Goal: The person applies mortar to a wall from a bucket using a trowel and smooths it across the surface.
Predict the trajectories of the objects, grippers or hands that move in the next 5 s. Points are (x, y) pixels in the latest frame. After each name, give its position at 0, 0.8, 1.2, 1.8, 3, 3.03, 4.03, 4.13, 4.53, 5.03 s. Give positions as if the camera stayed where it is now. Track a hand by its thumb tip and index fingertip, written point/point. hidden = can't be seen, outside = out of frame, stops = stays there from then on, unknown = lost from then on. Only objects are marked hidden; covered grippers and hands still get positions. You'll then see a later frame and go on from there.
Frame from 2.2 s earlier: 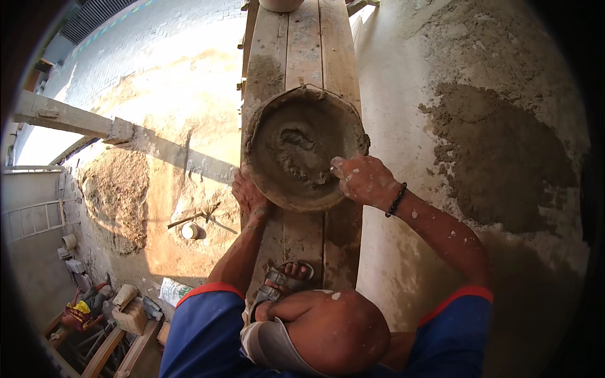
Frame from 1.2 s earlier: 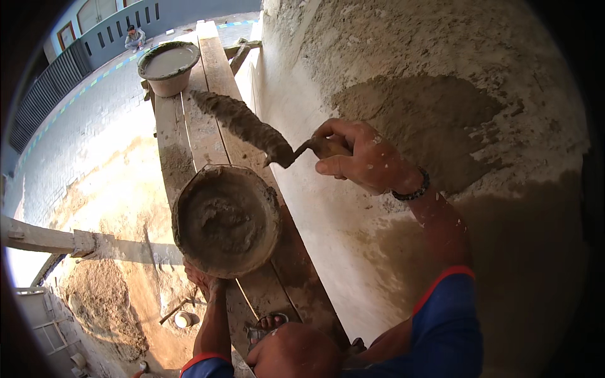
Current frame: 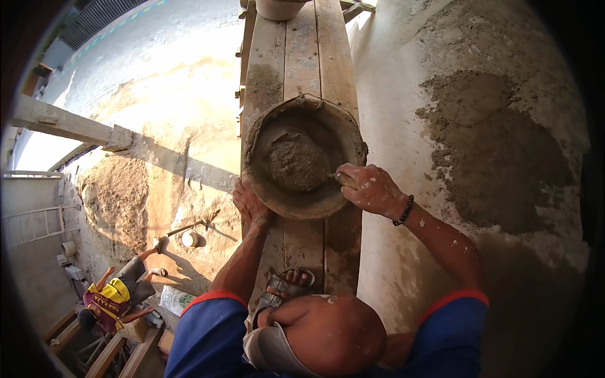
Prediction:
mortar-caked bucket with wire handle: (304, 158) (286, 157) (283, 157) (308, 157) (285, 158) (317, 161) (319, 213) (317, 218) (316, 220) (289, 219)
wooden-handled trowel: (304, 164) (448, 80) (522, 116) (336, 154) (519, 98) (531, 114) (371, 198) (361, 203) (319, 235) (395, 234)
left hand: (261, 184)/(241, 174) (249, 184)/(236, 177) (250, 187)/(237, 179) (248, 139)/(258, 128) (239, 152)/(249, 147) (240, 155)/(250, 150) (281, 242)/(282, 231) (283, 249)/(283, 236) (283, 250)/(278, 232) (259, 228)/(263, 232)
right hand: (346, 189)/(342, 172) (484, 142)/(474, 127) (531, 150)/(535, 138) (360, 172)/(359, 167) (543, 193)/(528, 154) (543, 177)/(532, 150) (394, 225)/(390, 211) (381, 233)/(378, 220) (352, 260)/(349, 243) (426, 277)/(440, 251)

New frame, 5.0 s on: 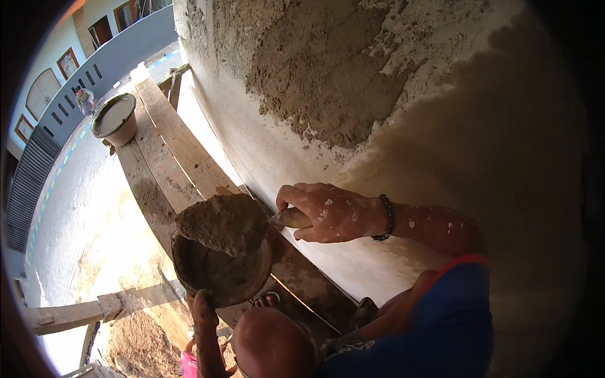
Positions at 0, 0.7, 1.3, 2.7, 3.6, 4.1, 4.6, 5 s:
mortar-caked bucket with wire handle: (221, 265) (218, 257) (241, 250) (248, 269) (244, 268) stops
wooden-handled trowel: (234, 225) (398, 95) (285, 222) (288, 233) (335, 191) (326, 198) (338, 166) (357, 147)
left hand: (205, 284)/(212, 285) (194, 288)/(189, 275) (215, 274)/(202, 256) (214, 278)/(205, 261) (205, 279)/(204, 263) stops
right hand: (307, 232)/(295, 205) (431, 122)/(430, 106) (327, 233)/(320, 224) (345, 247)/(339, 224) (363, 207)/(362, 195) (340, 210)/(341, 204) (353, 187)/(354, 176) (374, 175)/(378, 161)

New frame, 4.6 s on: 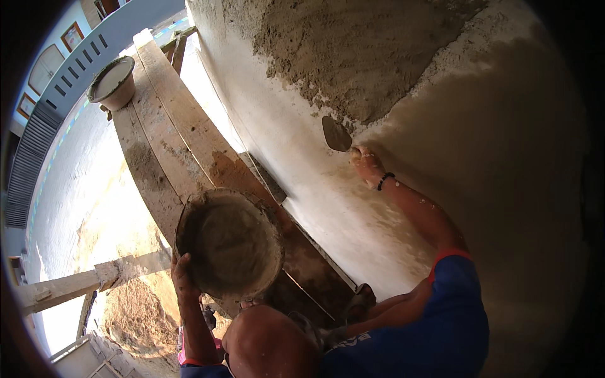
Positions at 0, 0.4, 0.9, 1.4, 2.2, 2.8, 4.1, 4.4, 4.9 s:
mortar-caked bucket with wire handle: (229, 245) (230, 241) (231, 240) (230, 234) (240, 241) (246, 240) (231, 238) (247, 231) (254, 233)
wooden-handled trowel: (337, 135) (359, 115) (406, 79) (313, 161) (260, 203) (280, 245) (497, 21) (298, 195) (275, 248)
left hand: (187, 255)/(186, 237) (187, 254)/(186, 235) (189, 253)/(189, 235) (196, 246)/(197, 226) (206, 253)/(197, 226) (220, 255)/(208, 227) (191, 261)/(187, 233) (209, 246)/(203, 220) (223, 249)/(213, 220)
right hand: (352, 159)/(354, 147) (377, 148)/(382, 132) (429, 127)/(437, 105) (503, 203)/(496, 103) (300, 206)/(291, 196) (302, 248)/(295, 233) (522, 71)/(514, 56) (357, 204)/(338, 188) (302, 254)/(290, 246)

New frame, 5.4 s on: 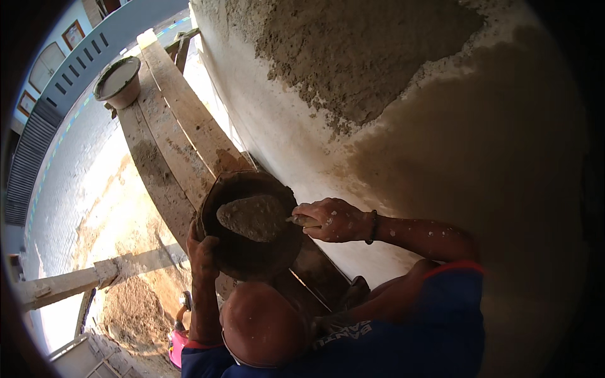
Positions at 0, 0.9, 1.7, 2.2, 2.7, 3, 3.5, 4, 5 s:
mortar-caked bucket with wire handle: (251, 232) (236, 231) (257, 226) (241, 229) (222, 239) (245, 221) (254, 227) (256, 227) (245, 219)
wooden-handled trowel: (259, 218) (344, 106) (277, 240) (249, 204) (285, 10) hidden (279, 201) (283, 238) (500, 2)
left hand: (217, 239)/(212, 210) (213, 237)/(208, 208) (227, 240)/(220, 214) (204, 238)/(201, 214) (194, 247)/(188, 227) (200, 239)/(194, 217) (227, 237)/(217, 215) (229, 233)/(219, 215) (211, 235)/(215, 239)
right hand: (310, 230)/(303, 215) (426, 142)/(419, 113) (298, 247)/(290, 235) (302, 220)/(296, 200) (407, 35)/(388, 18) (487, 5)/outside (307, 204)/(296, 193) (301, 245)/(292, 234) (524, 30)/(520, 23)

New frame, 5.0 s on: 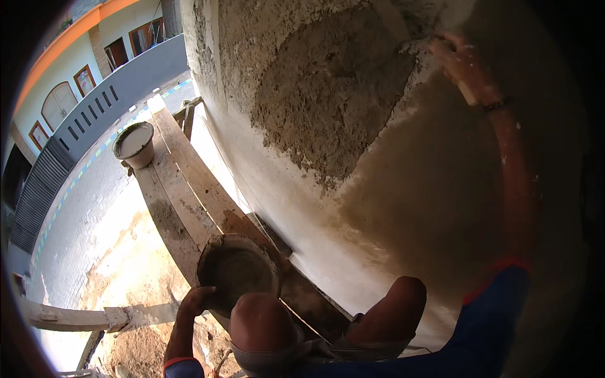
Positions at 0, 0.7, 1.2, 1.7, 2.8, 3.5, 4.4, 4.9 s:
mortar-caked bucket with wire handle: (239, 274) (242, 270) (248, 256) (245, 244) (280, 238) (284, 226) (253, 214) (268, 217)
wooden-handled trowel: (402, 36) (261, 238) (260, 266) (262, 237) (312, 210) (292, 236) (349, 2) (289, 192)
left hand: (210, 289)/(215, 293) (213, 287)/(216, 292) (220, 270)/(220, 263) (220, 264)/(220, 255) (249, 244)/(247, 235) (256, 239)/(252, 227) (228, 232)/(222, 219) (242, 233)/(234, 220)
right hand: (424, 51)/(426, 43) (296, 242)/(286, 236) (286, 273)/(276, 265) (311, 240)/(304, 226) (357, 212)/(344, 197) (329, 244)/(320, 234) (373, 10)/(378, 3) (324, 193)/(311, 184)

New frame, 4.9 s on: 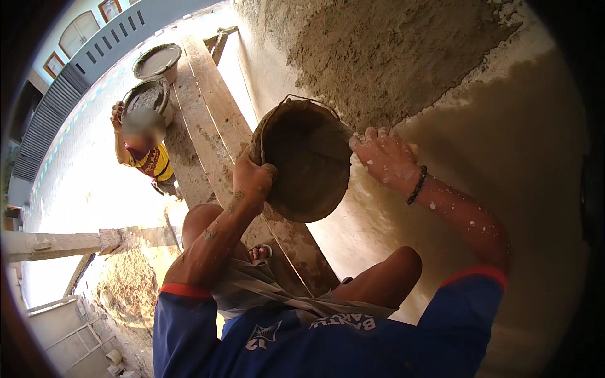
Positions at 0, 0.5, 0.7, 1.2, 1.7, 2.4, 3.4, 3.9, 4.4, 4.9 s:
mortar-caked bucket with wire handle: (302, 161) (311, 174) (309, 169) (302, 154) (283, 147) (301, 154) (330, 166) (330, 162) (313, 153) (295, 152)
wooden-handled trowel: (332, 142) (321, 192) (324, 190) (312, 159) (285, 18) (337, 114) (344, 183) (341, 188) (342, 118) outside
left hand: (271, 170)/(267, 154) (280, 176)/(275, 158) (279, 174)/(275, 156) (272, 165)/(269, 149) (253, 163)/(248, 148) (271, 165)/(266, 150) (300, 168)/(297, 150) (299, 170)/(297, 153) (283, 162)/(279, 147) (264, 162)/(259, 146)
right hand: (368, 154)/(357, 141) (338, 207)/(331, 194) (341, 204)/(334, 187) (354, 181)/(350, 162) (381, 50)/(375, 25) (386, 119)/(372, 96) (361, 198)/(353, 185) (356, 202)/(353, 190) (397, 155)/(401, 129) outside

